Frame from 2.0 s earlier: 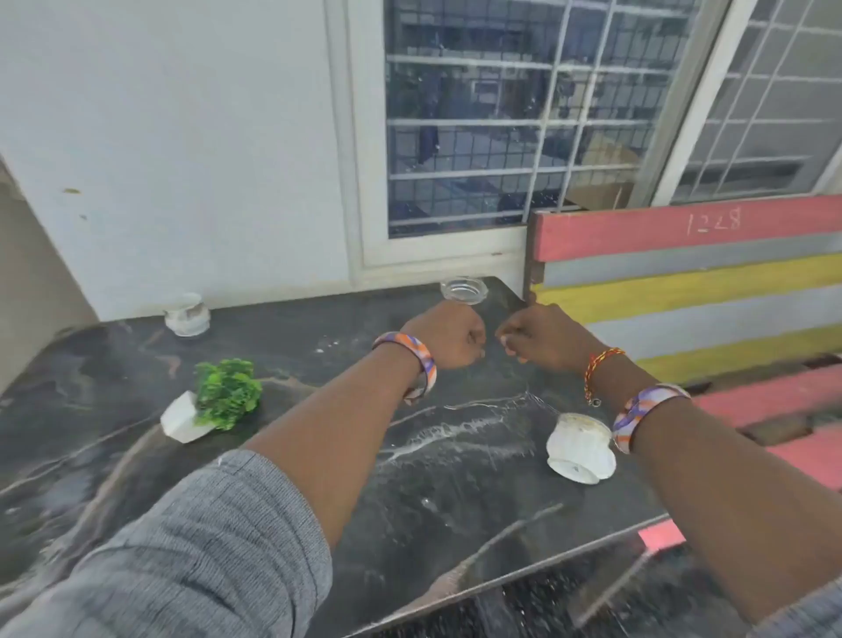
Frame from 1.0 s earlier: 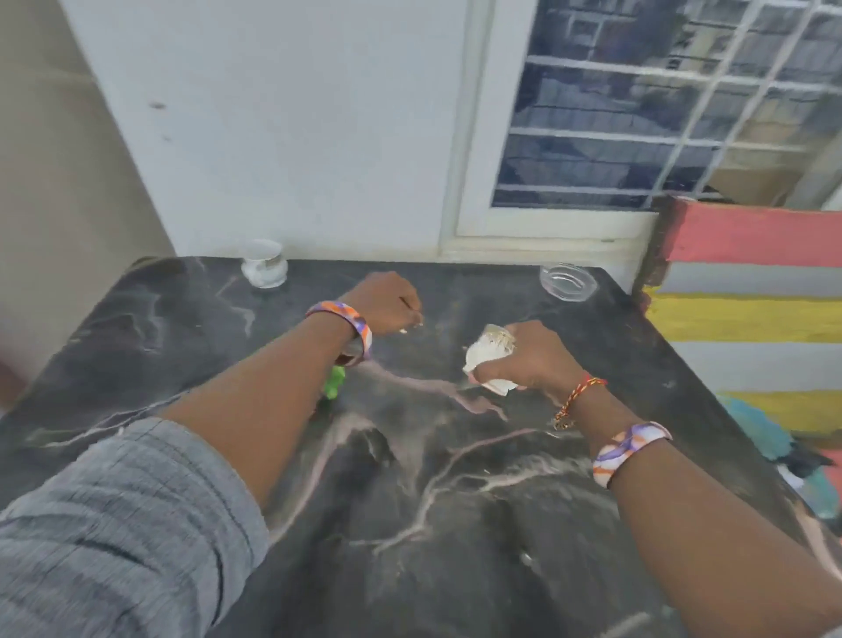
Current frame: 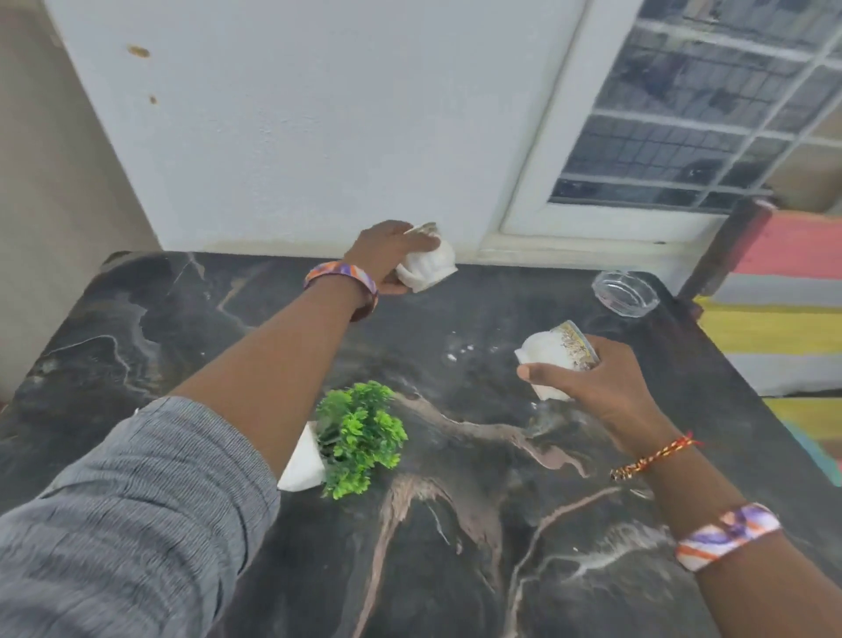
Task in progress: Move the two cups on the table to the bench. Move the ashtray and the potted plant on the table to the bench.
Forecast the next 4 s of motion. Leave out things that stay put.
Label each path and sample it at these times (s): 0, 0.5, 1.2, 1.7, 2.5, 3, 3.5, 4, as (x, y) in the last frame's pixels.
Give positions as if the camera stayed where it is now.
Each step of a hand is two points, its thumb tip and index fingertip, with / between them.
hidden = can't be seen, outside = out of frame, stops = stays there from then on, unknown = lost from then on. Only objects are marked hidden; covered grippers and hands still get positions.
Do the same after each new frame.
white patterned cup: (555, 359) outside outside outside outside stops
white patterned cup: (425, 259) outside outside outside outside outside stops
left hand: (438, 243)/(428, 239) outside outside outside outside outside outside outside
right hand: (518, 371)/(538, 359) outside outside outside outside outside outside outside

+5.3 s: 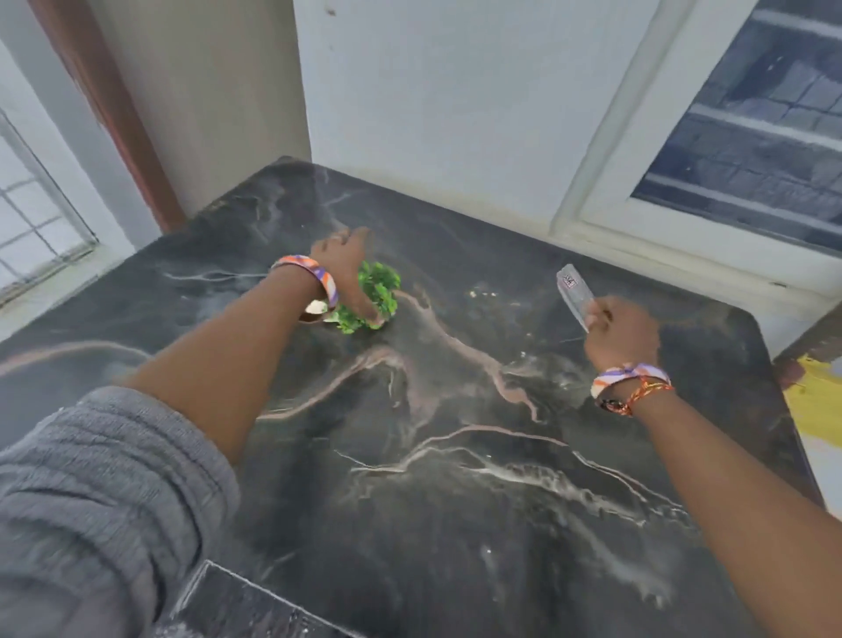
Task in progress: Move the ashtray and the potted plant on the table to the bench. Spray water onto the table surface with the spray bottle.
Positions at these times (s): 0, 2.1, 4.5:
clear glass ashtray: (578, 297) outside outside
small green plant in white pot: (359, 297) outside outside
left hand: (377, 320)/(364, 228) outside outside/(840, 584)
right hand: (607, 316)/(593, 308) outside outside

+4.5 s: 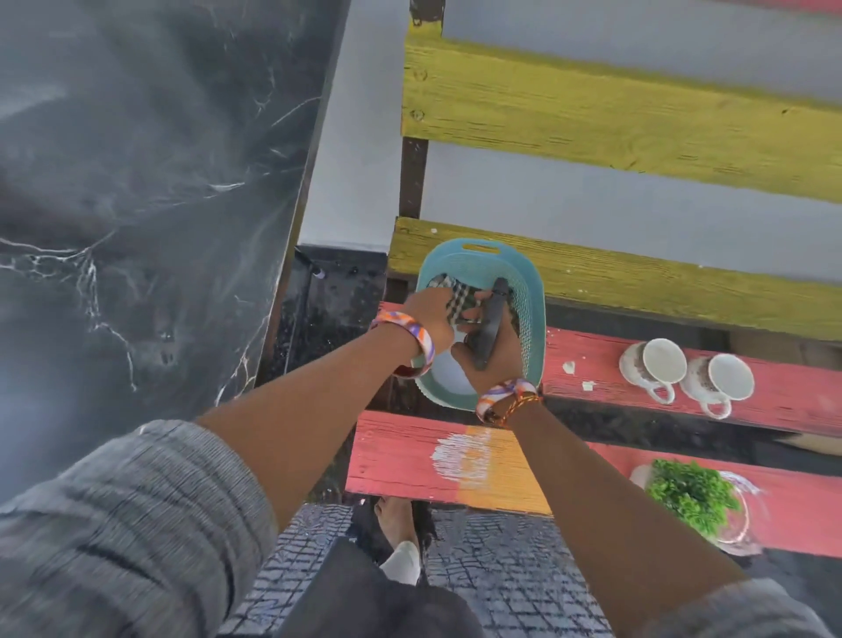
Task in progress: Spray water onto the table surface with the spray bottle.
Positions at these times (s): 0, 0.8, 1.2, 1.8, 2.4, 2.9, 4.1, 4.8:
white spray bottle with black trigger: (471, 353) (234, 604) (91, 218) outside outside outside outside outside
left hand: (439, 326)/(448, 296) (232, 205)/(312, 322) outside outside outside outside outside outside

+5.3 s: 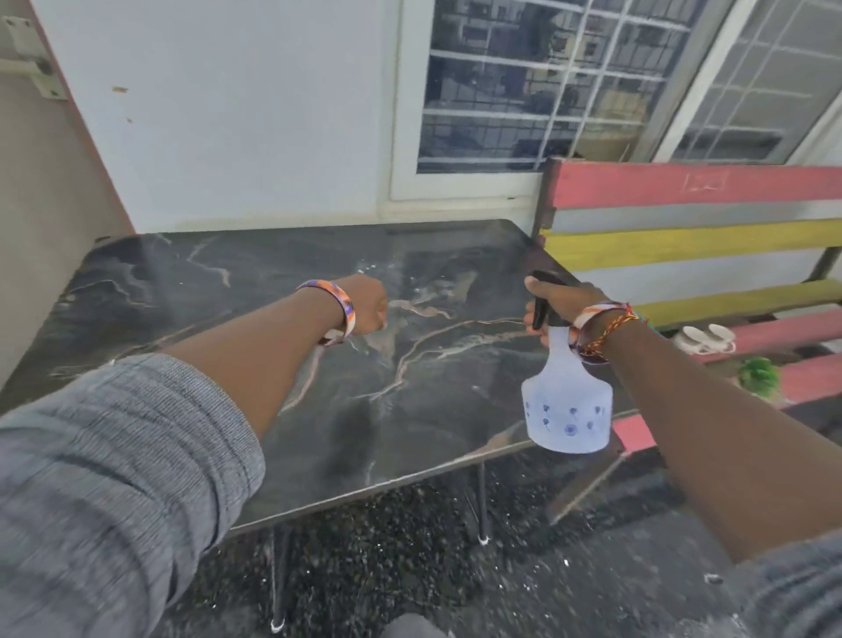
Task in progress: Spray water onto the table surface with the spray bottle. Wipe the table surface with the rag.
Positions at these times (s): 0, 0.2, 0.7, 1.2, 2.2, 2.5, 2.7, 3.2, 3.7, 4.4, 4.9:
white spray bottle with black trigger: (564, 388) (625, 395) (737, 373) (715, 311) (651, 350) (649, 353) stops
checkered rag: hidden hidden (618, 341) (618, 341) (618, 341) (618, 341) (616, 336) (624, 308) (630, 250) (599, 195) (605, 226)
left hand: (376, 316)/(367, 321) (470, 330)/(458, 334) (631, 319)/(621, 324) (663, 295)/(651, 295) (603, 369)/(595, 367) (602, 366)/(591, 372) (609, 352)/(611, 356) (627, 286)/(627, 278) (677, 195)/(670, 189) (642, 120)/(634, 130) (582, 184)/(585, 194)
right hand: (523, 283)/(527, 306) (590, 309)/(592, 315) (729, 299)/(729, 294) (718, 284)/(722, 271) (655, 342)/(663, 330) (660, 351)/(665, 330) (665, 357)/(665, 344) (704, 306)/(700, 298) (660, 201)/(646, 212) (643, 102)/(638, 130) (637, 187)/(625, 162)

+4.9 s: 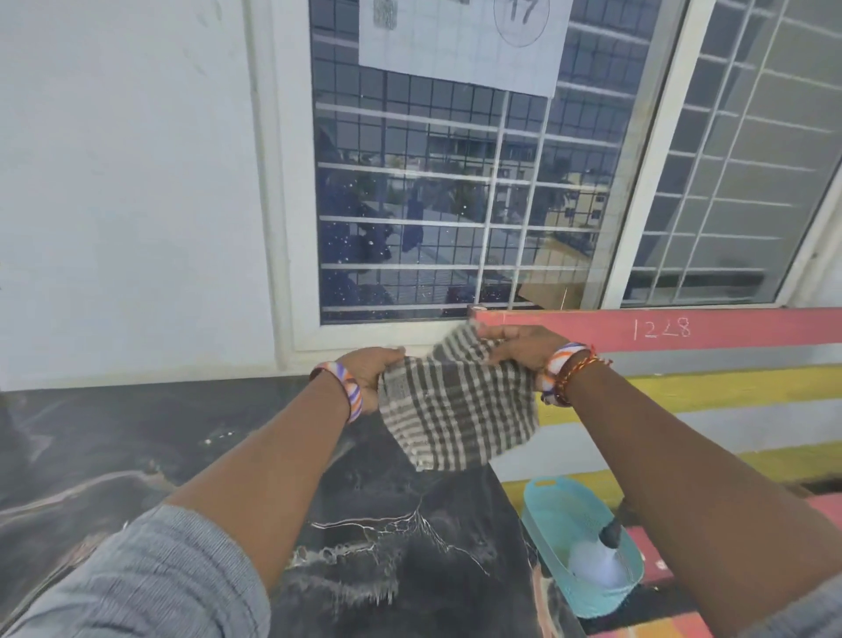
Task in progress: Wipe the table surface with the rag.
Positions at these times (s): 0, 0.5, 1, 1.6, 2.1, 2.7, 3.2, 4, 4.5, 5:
checkered rag: (458, 401) (448, 380) (483, 429) (468, 483) (406, 497) (409, 552) (518, 589) outside outside outside
left hand: (409, 355)/(419, 365) (421, 344)/(393, 333) (395, 395)/(394, 394) (448, 416)/(442, 409) (407, 488)/(403, 483) (257, 535)/(280, 529) (298, 562)/(325, 546) outside/(207, 617) (125, 571)/(155, 560) (169, 528)/(198, 527)
right hand: (473, 360)/(462, 330) (481, 350)/(481, 334) (489, 374)/(496, 342) (486, 446)/(473, 414) (504, 483)/(485, 477) (350, 514)/(371, 476) (487, 543)/(493, 511) outside/(391, 629) outside/(267, 579) (414, 602)/(457, 579)

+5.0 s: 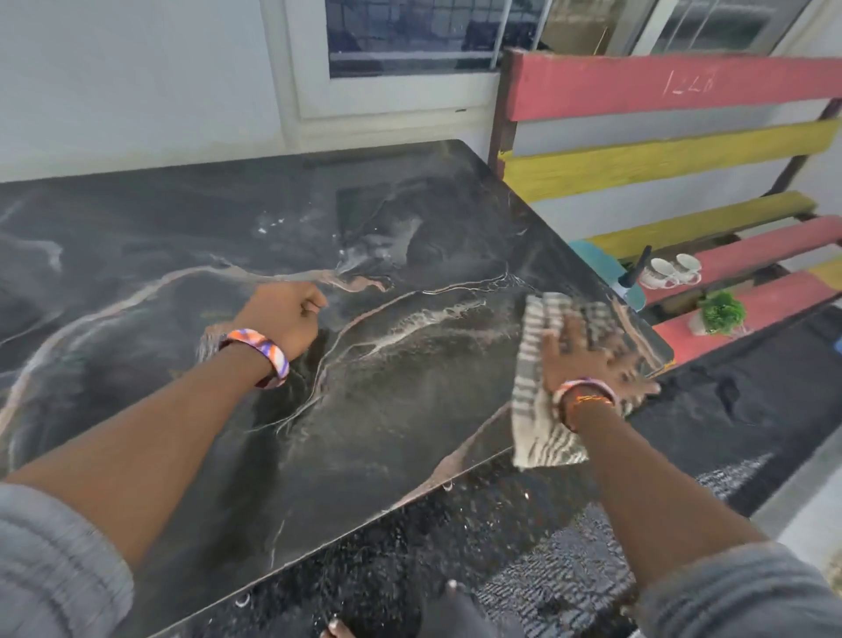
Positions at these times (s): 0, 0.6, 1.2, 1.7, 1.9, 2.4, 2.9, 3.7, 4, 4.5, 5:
checkered rag: (568, 375) (513, 364) (565, 284) (467, 181) (397, 178) (483, 201) (317, 270) (336, 224) (351, 205) (378, 210) (379, 208)
left hand: (299, 309)/(320, 306) (381, 271)/(397, 271) (451, 194)/(460, 199) (371, 165)/(376, 165) (316, 171)/(319, 166) (286, 189)/(293, 180) (198, 221)/(214, 219) (318, 141)/(302, 113) (317, 120)/(322, 96) (310, 119)/(295, 96) (248, 181)/(246, 172)
right hand: (544, 332)/(567, 314) (498, 317)/(507, 290) (552, 221)/(557, 234) (442, 150)/(451, 137) (356, 155)/(356, 136) (459, 175)/(469, 164) (273, 245)/(266, 221) (346, 134)/(315, 175) (392, 189)/(386, 168) (427, 149)/(435, 148) (351, 166)/(372, 152)

